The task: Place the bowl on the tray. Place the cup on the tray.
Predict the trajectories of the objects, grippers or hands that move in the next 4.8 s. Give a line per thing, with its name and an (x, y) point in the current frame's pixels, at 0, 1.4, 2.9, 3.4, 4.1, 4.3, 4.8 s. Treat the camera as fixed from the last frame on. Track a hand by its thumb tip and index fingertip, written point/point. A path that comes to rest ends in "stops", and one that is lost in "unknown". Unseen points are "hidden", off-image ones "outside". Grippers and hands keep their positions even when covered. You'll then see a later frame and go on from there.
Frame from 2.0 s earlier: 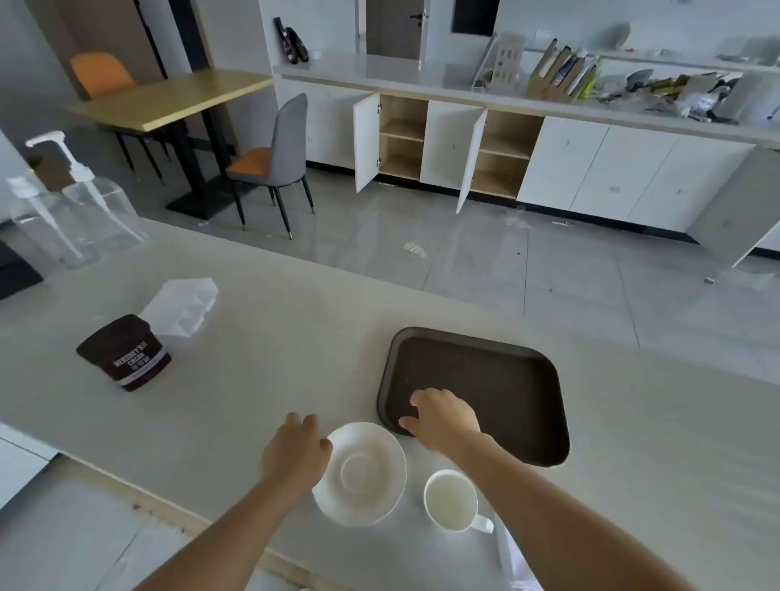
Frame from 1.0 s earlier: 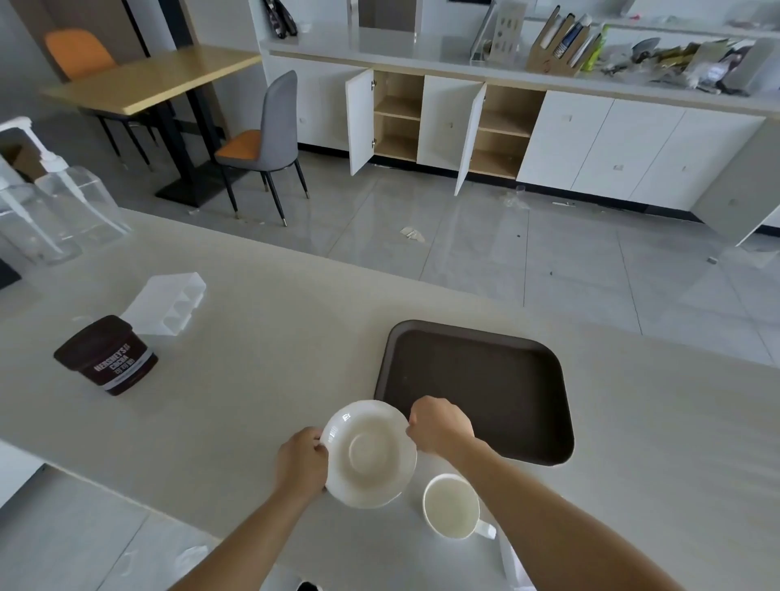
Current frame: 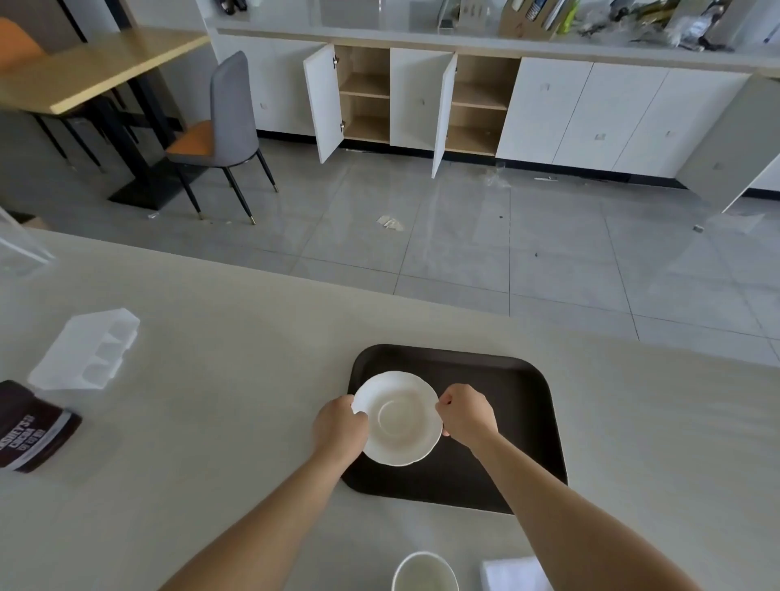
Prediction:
white cup with handle: (424, 575) (424, 575) (454, 459) stops
left hand: (352, 419)/(354, 421) (317, 496)/(295, 460) stops
right hand: (450, 406)/(440, 415) (478, 583)/(466, 572) (490, 471)/(486, 468) (493, 470)/(488, 467) (508, 481)/(507, 457) (539, 504)/(534, 486) (561, 584)/(577, 577)

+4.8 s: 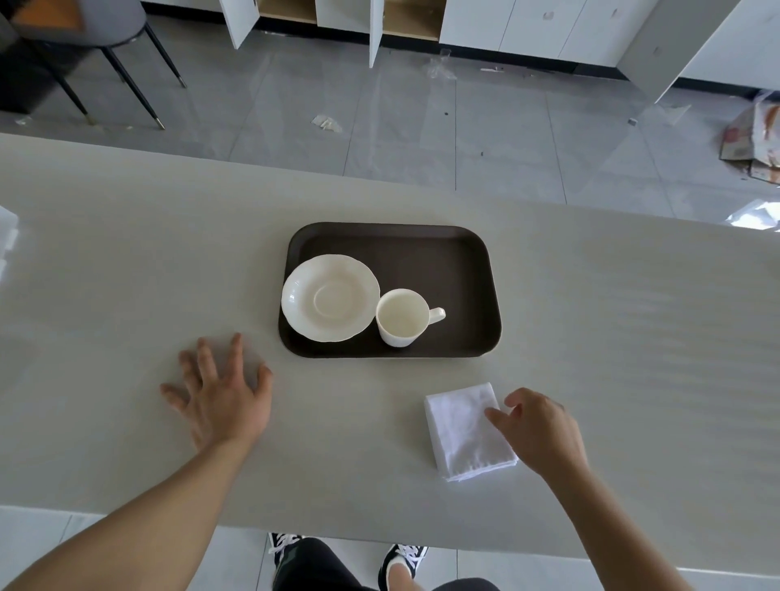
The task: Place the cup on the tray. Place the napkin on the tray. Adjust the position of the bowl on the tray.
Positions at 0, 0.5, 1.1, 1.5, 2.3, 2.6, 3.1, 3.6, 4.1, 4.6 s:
folded white napkin: (469, 431) (468, 431) (476, 400) (504, 322) (472, 315) (466, 317) (465, 317) (453, 330) stops
right hand: (492, 403)/(506, 399) (482, 415)/(498, 415) (496, 389)/(504, 390) (528, 308)/(537, 307) (495, 311)/(508, 315) (488, 315)/(506, 318) (485, 307)/(499, 305) (466, 280)/(470, 270) (400, 258)/(405, 260) (367, 271)/(383, 282)

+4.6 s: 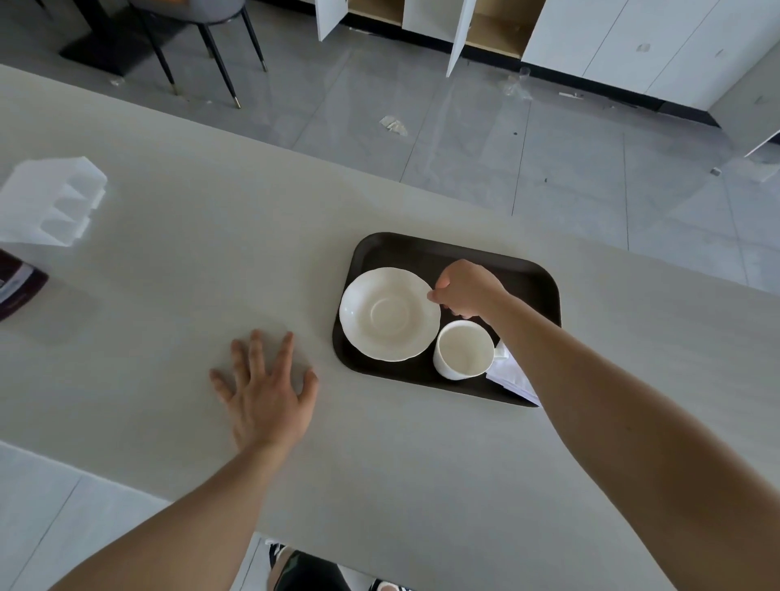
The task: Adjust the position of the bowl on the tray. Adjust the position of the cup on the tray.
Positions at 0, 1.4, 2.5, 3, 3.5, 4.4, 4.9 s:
shallow white bowl: (390, 314) (396, 294) (395, 279) stops
right hand: (432, 293)/(447, 308) (439, 277)/(438, 277) (439, 275)/(438, 274) (438, 277)/(439, 276) (438, 275)/(438, 273) (475, 282)/(470, 284) (517, 358)/(492, 348)

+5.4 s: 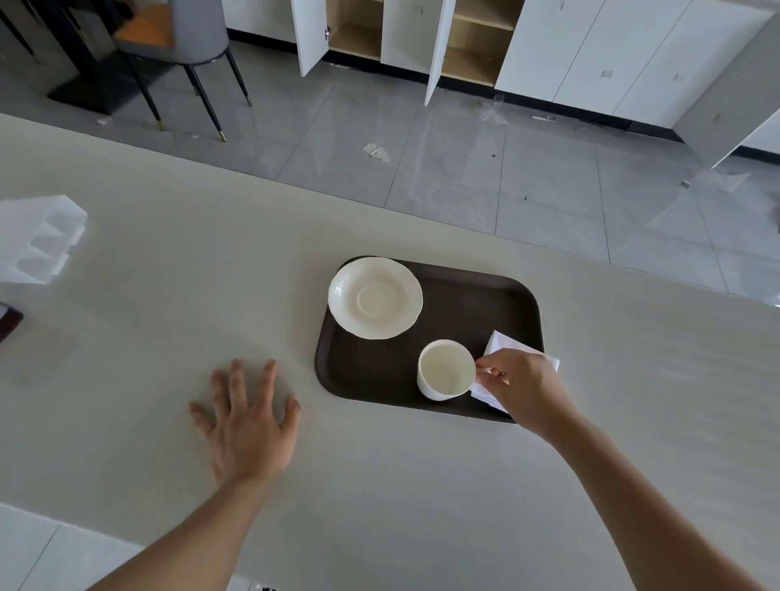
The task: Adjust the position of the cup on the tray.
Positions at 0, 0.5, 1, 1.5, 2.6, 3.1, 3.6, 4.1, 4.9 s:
white cup with handle: (446, 370) (453, 338) (454, 318) (450, 314) (455, 302) stops
right hand: (481, 372)/(473, 376) (486, 350)/(482, 351) (477, 331)/(478, 341) (460, 338)/(475, 351) (448, 324)/(452, 345) (446, 320)/(452, 342) (444, 320)/(450, 341) (440, 320)/(449, 341) (471, 341)/(475, 347)

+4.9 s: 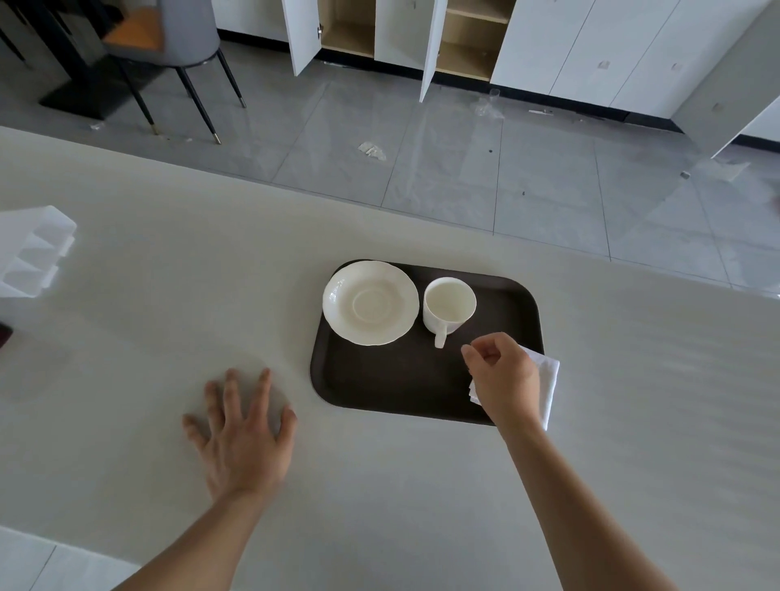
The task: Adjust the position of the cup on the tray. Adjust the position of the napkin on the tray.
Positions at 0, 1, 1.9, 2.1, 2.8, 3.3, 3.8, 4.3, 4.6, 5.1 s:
folded white napkin: (542, 384) (520, 376) (510, 338) (516, 329) (516, 329) (515, 336) (518, 324) (530, 322) (549, 325) (561, 304)
left hand: (285, 412)/(261, 377) (285, 412)/(261, 377) (285, 413)/(261, 378) (285, 413)/(260, 377) (285, 412)/(261, 377) (286, 412)/(262, 378) (287, 412)/(262, 379) (290, 413)/(262, 379) (437, 428)/(437, 420) (501, 373)/(494, 332)
right hand: (469, 345)/(473, 351) (548, 368)/(550, 375) (530, 333)/(536, 323) (446, 325)/(471, 308) (480, 321)/(500, 304) (511, 382)/(506, 357) (509, 361)/(499, 344) (485, 353)/(478, 319) (518, 366)/(518, 330) (525, 363)/(528, 342)

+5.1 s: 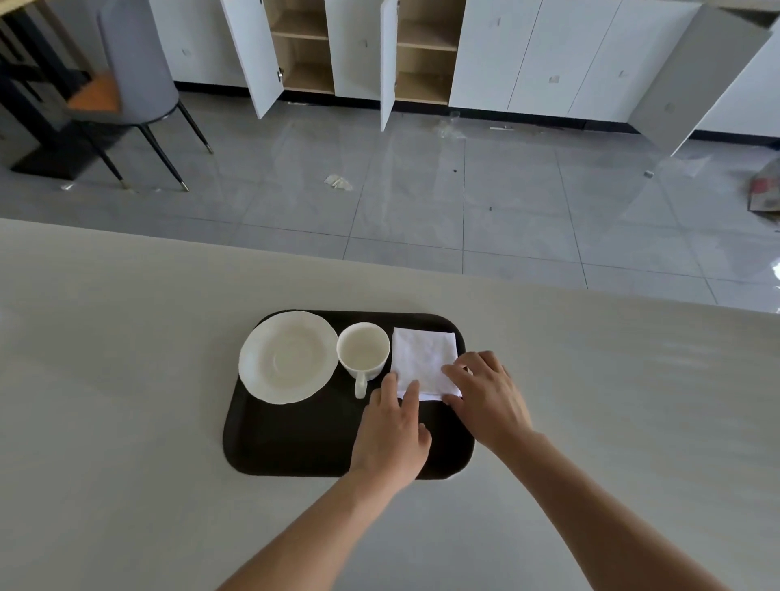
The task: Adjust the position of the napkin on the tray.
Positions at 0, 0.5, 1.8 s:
folded white napkin: (425, 363) (421, 355) (398, 361)
left hand: (420, 420)/(414, 376) (415, 447)/(412, 397) (423, 436)/(411, 381)
right hand: (451, 404)/(452, 381) (448, 394)/(446, 366) (403, 366)/(387, 328)

